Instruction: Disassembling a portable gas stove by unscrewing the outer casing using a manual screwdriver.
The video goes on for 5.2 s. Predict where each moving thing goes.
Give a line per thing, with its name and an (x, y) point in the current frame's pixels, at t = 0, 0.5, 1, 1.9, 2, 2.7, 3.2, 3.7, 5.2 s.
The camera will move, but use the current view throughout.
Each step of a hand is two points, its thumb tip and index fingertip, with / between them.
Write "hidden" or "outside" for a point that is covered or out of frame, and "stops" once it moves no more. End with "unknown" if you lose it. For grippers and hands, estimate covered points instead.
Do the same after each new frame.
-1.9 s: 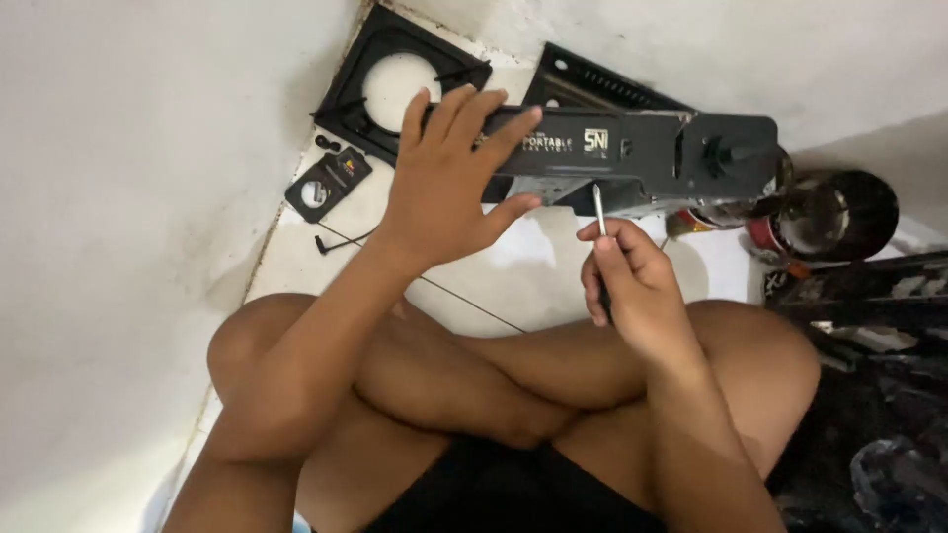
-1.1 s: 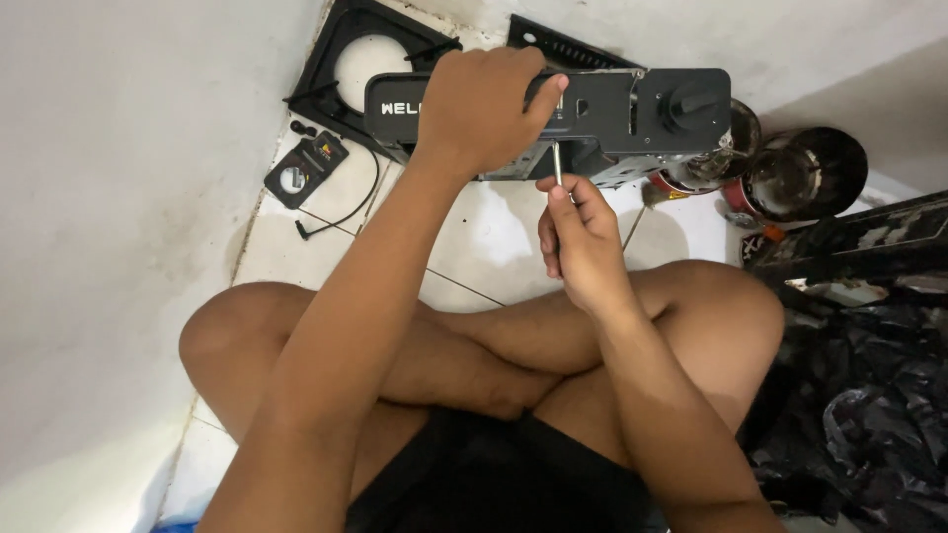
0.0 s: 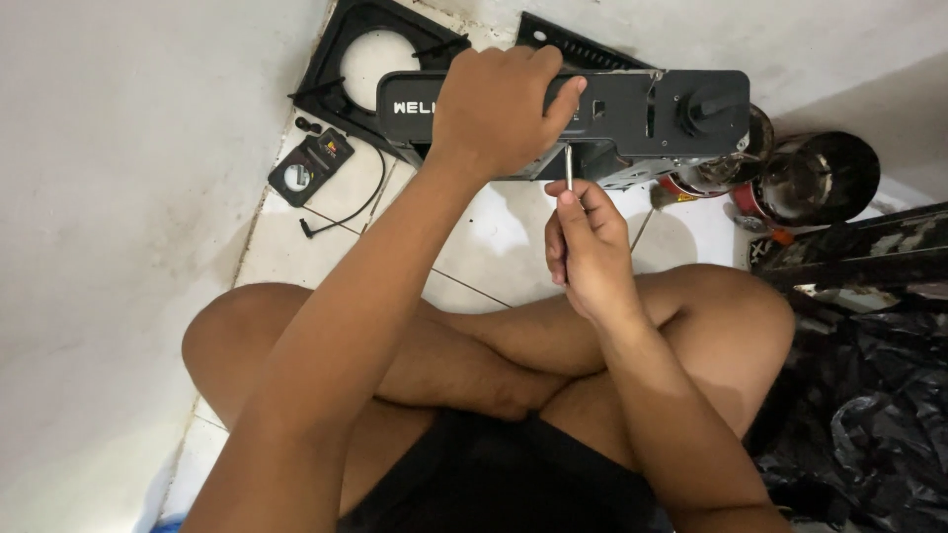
right hand: (568, 194)/(549, 193) (569, 192)/(548, 191) (579, 190)/(550, 188) (592, 198)/(561, 178) (593, 190)/(560, 176) (560, 196)/(562, 173) (556, 205)/(548, 160) (570, 204)/(555, 154) (564, 190)/(559, 154)

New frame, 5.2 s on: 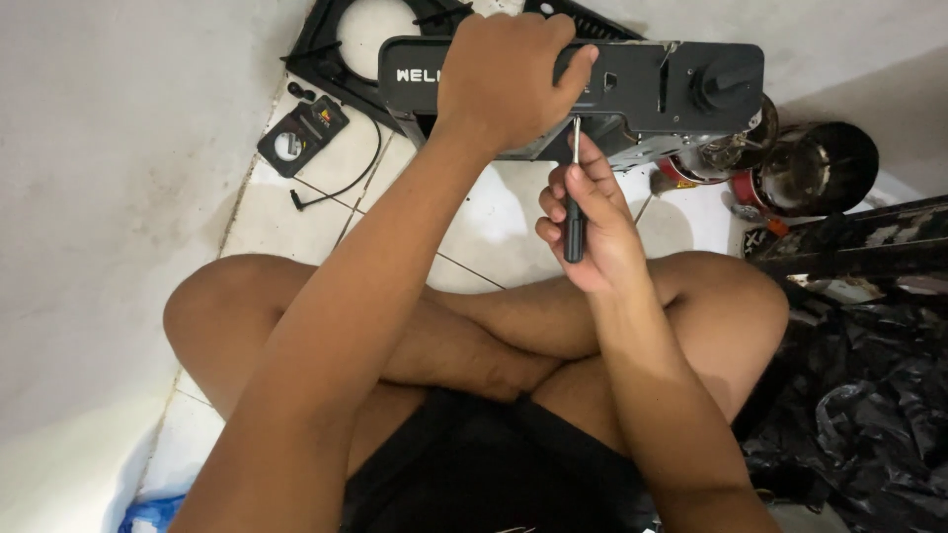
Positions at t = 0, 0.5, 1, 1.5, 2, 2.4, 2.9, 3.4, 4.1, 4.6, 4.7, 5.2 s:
black-handled screwdriver: (575, 191) (573, 190) (566, 192) (566, 193) (573, 195) (564, 193) (558, 193) (568, 231) (509, 282) (497, 233) (486, 238) (477, 237)
left hand: (581, 52)/(547, 52) (581, 50)/(546, 56) (583, 52)/(546, 56) (584, 50)/(545, 57) (585, 52)/(548, 56) (587, 56)/(550, 58) (586, 55)/(549, 60) (560, 21)/(575, 4) (452, 244)/(447, 244) (327, 135)/(326, 150) (325, 126)/(327, 131) (348, 114)/(355, 118)
right hand: (575, 172)/(571, 136) (583, 171)/(573, 138) (577, 167)/(567, 147) (582, 176)/(568, 139) (612, 146)/(572, 135) (598, 124)/(572, 132) (586, 126)/(572, 130) (581, 177)/(570, 181) (485, 233)/(481, 236) (474, 237)/(472, 232) (469, 243)/(467, 238) (461, 239)/(461, 237)

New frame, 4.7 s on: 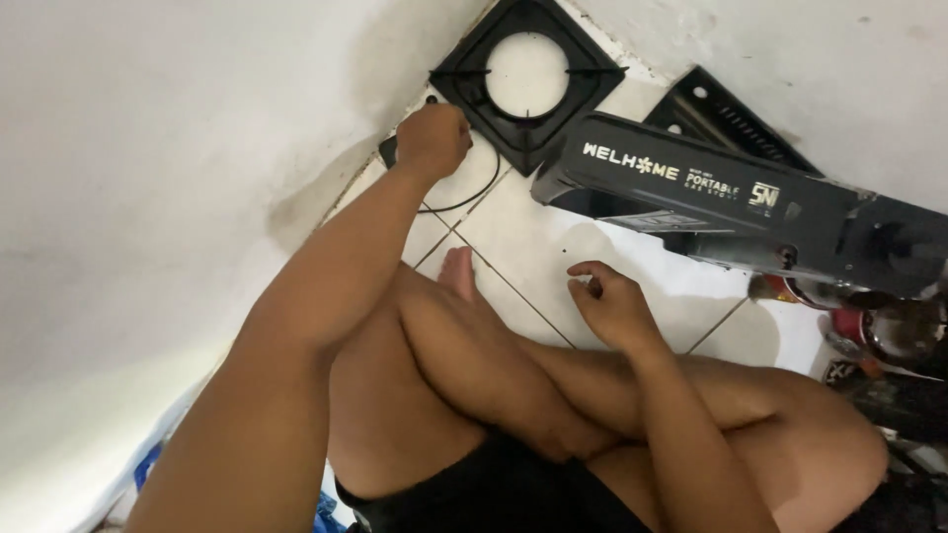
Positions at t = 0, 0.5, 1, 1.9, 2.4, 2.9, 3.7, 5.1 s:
left hand: (462, 133)/(460, 138) (495, 132)/(496, 135) (471, 116)/(480, 114) (451, 116)/(458, 109) (458, 121)/(467, 123) (464, 131)/(466, 130) (484, 136)/(490, 138) (479, 145)/(479, 150)

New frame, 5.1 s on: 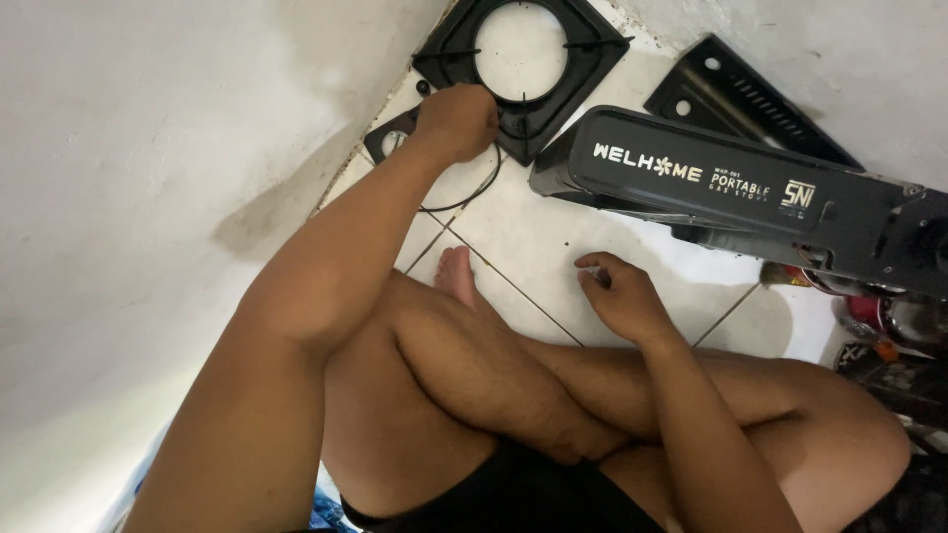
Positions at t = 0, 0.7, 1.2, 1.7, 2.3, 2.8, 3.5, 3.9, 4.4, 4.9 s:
black-handled screwdriver: (601, 275) (601, 274) (602, 274) (604, 275) (603, 273) (603, 273) (617, 301) (638, 313) (687, 283) (685, 284)
left hand: (480, 132)/(481, 137) (481, 112)/(475, 99) (496, 113)/(479, 107) (420, 78)/(426, 50) (411, 77)/(416, 78) (410, 93)/(412, 94) (585, 68)/(601, 47) (761, 163)/(787, 119) (752, 160)/(754, 138) (748, 162)/(748, 136)
right hand: (586, 279)/(579, 269) (584, 279)/(578, 270) (586, 280)/(579, 270) (587, 279)/(581, 270) (588, 279)/(581, 268) (587, 278)/(580, 267) (610, 273)/(595, 242) (628, 323)/(630, 264) (696, 288)/(678, 252) (694, 284)/(674, 251)

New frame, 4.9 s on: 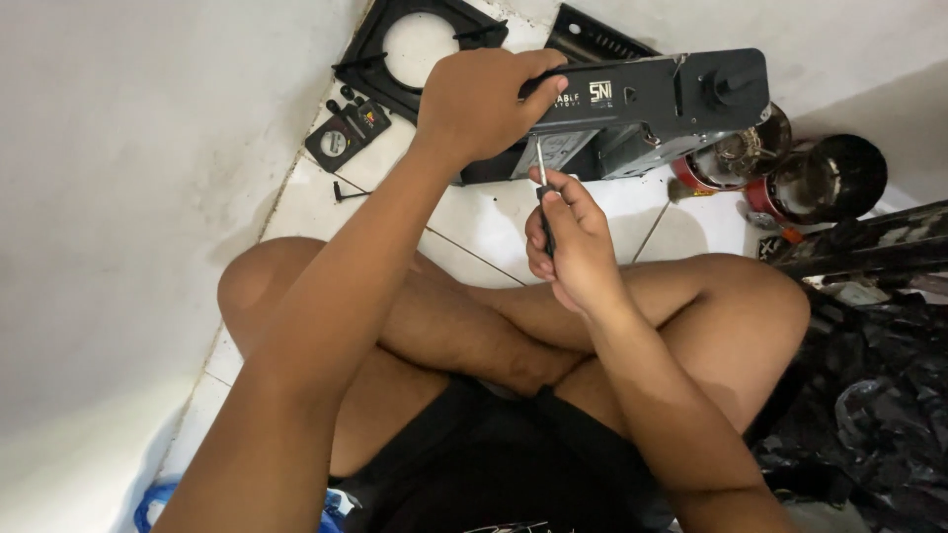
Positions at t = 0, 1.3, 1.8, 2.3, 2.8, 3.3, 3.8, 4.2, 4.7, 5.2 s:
black-handled screwdriver: (545, 198) (539, 192) (541, 201) (539, 197) (539, 201) (533, 204) (525, 199) stops
left hand: (552, 82)/(552, 65) (551, 81)/(552, 60) (556, 80)/(554, 65) (549, 82)/(548, 62) (479, 19)/(501, 4) (391, 90)/(421, 67) (400, 83)/(445, 69) stops
right hand: (549, 195)/(529, 174) (528, 182)/(519, 163) (560, 184)/(537, 173) (519, 195)/(543, 167) (548, 191)/(560, 175) (545, 206)/(541, 175) (535, 205)/(529, 172) (529, 215)/(524, 171) stops

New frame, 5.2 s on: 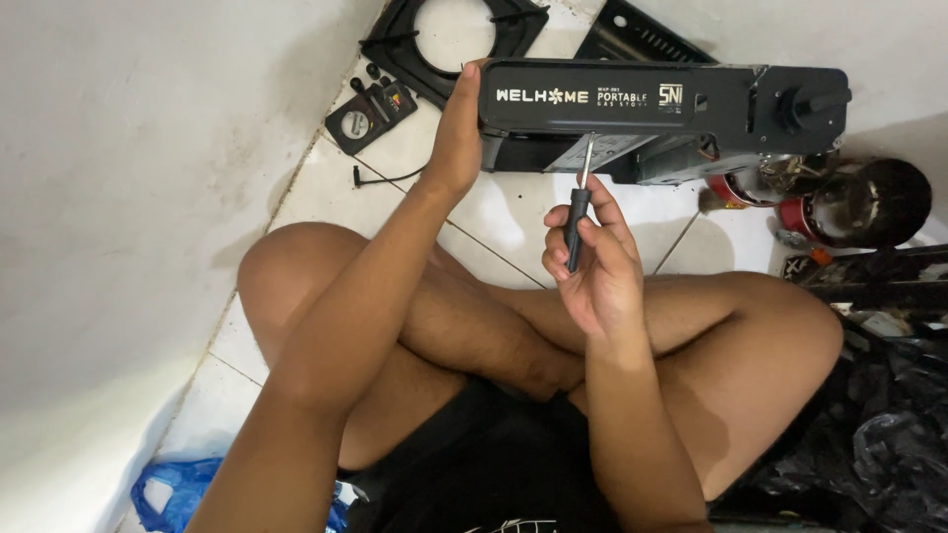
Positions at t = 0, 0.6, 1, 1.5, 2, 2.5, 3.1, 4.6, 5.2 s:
left hand: (466, 70)/(511, 63) (465, 70)/(514, 65) (466, 71)/(512, 67) (467, 72)/(513, 68) (464, 71)/(512, 67) (472, 84)/(501, 38) (527, 146)/(484, 36) (516, 147)/(503, 55) (515, 148)/(506, 63)
right hand: (586, 224)/(585, 178) (585, 224)/(584, 177) (585, 224)/(585, 177) (585, 223)/(584, 178) (584, 224)/(584, 178) (589, 223)/(585, 175) (605, 225)/(599, 173) (591, 207)/(607, 176) (632, 198)/(600, 181)

